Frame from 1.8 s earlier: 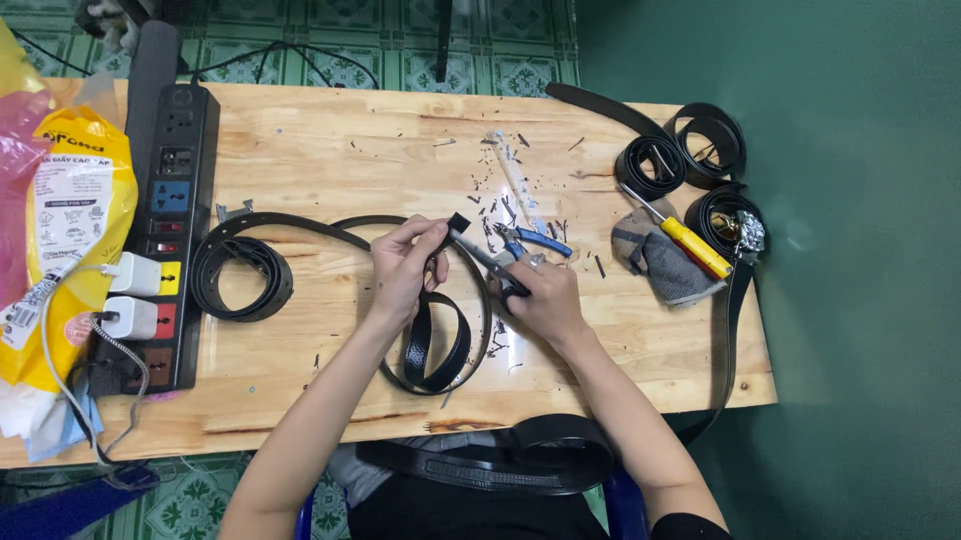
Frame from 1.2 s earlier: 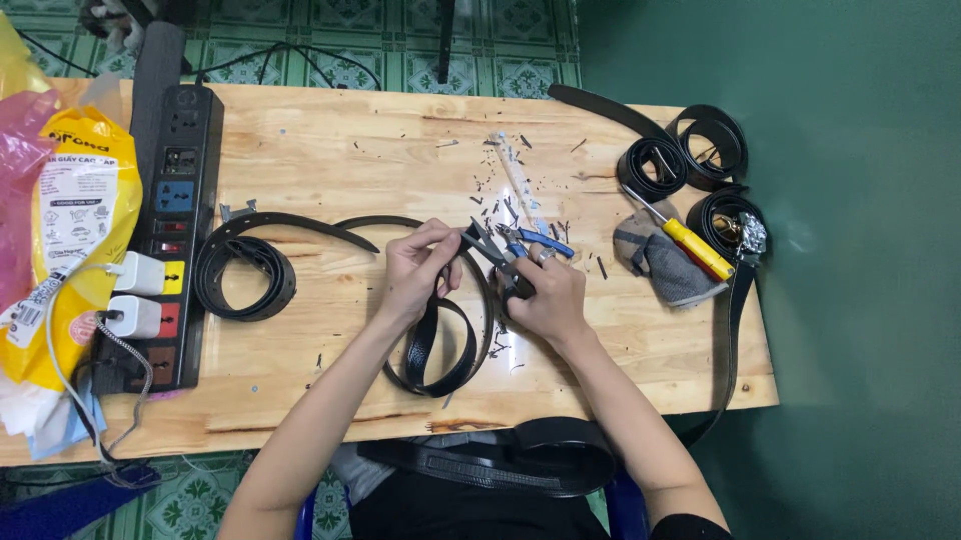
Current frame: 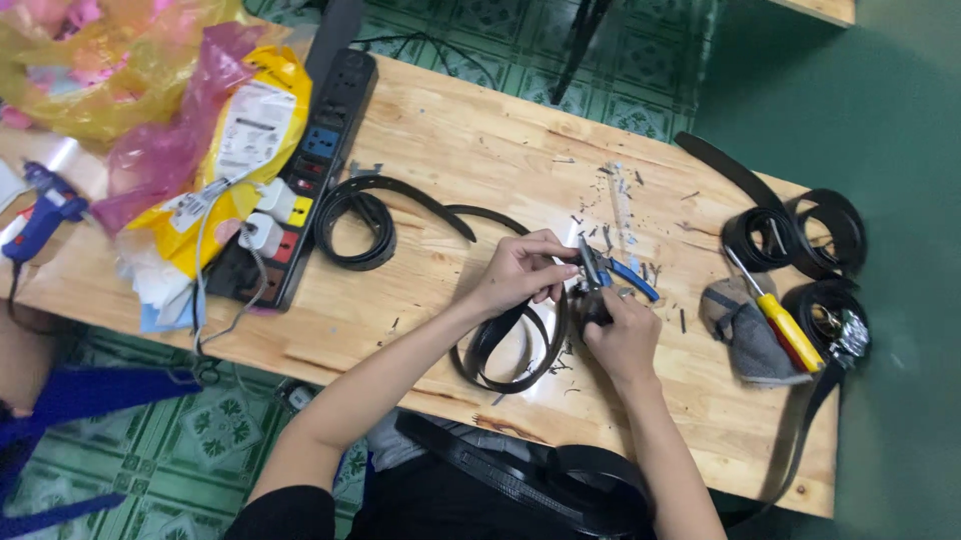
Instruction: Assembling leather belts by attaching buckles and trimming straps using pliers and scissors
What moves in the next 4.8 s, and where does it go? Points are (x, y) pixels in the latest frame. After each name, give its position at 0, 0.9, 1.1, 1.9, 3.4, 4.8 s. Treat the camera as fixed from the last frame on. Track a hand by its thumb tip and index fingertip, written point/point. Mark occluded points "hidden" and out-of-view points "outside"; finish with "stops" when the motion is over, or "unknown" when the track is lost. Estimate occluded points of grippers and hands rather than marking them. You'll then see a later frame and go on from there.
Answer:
right hand: (597, 322)/(598, 300) (593, 322)/(599, 300) (590, 316)/(598, 300) (584, 305)/(599, 308) (600, 321)/(606, 308) (597, 321)/(605, 308)

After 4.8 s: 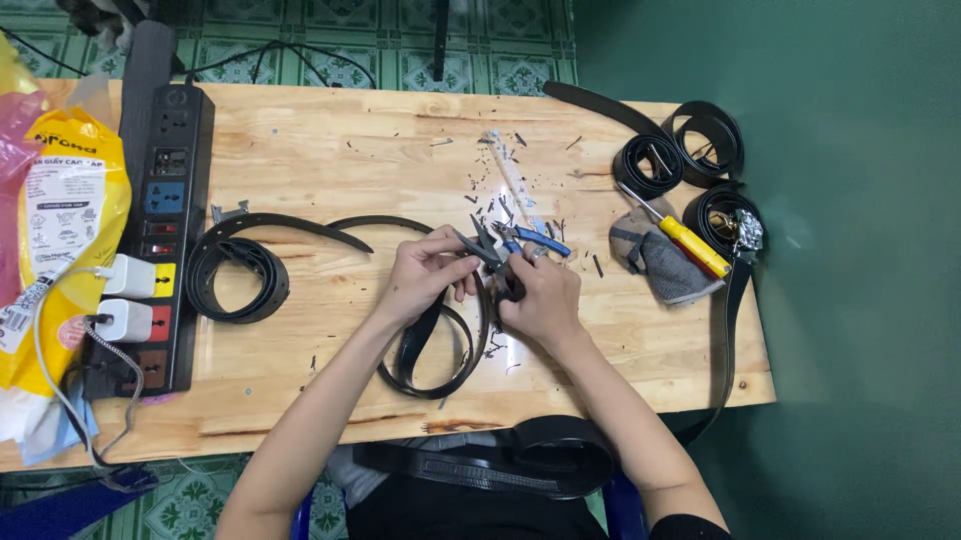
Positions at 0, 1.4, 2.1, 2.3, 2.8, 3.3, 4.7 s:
black-handled scissors: (499, 261) (500, 259) (522, 246) (518, 250) (516, 253) (499, 261) (505, 250)
left hand: (479, 260)/(483, 237) (465, 246)/(469, 228) (453, 233)/(464, 223) (452, 232)/(462, 221) (456, 237)/(463, 224) (456, 239)/(456, 224) (466, 245)/(453, 219)
right hand: (511, 294)/(513, 279) (511, 289)/(509, 270) (512, 261)/(519, 261) (509, 266)/(521, 252) (505, 268)/(518, 249) (501, 281)/(500, 262) (504, 273)/(510, 265)

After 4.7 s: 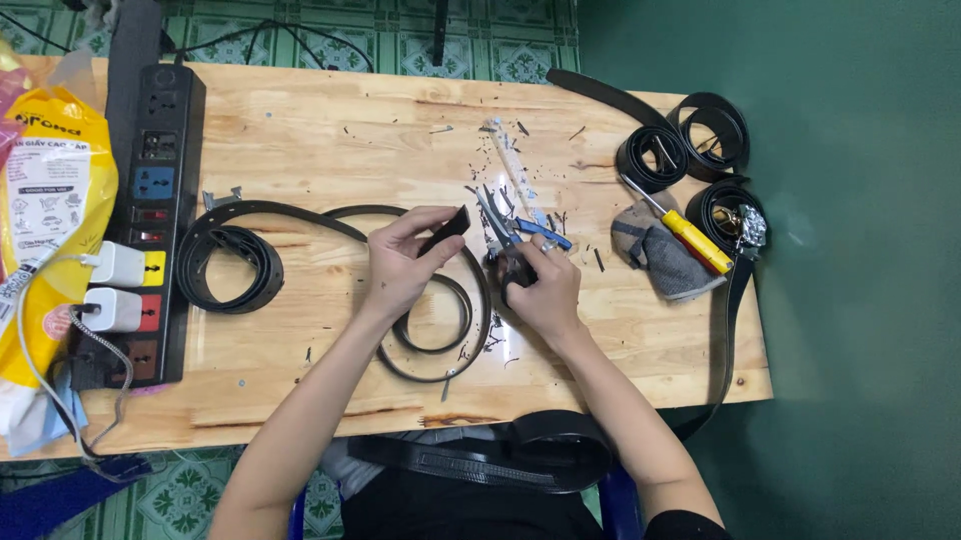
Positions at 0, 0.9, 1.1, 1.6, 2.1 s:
black leather belt strap: (402, 330) (415, 328) (415, 331) (419, 329) (424, 326)
left hand: (467, 239)/(454, 211) (457, 235)/(457, 241) (455, 236)/(452, 247) (465, 242)/(452, 237) (449, 260)/(436, 246)

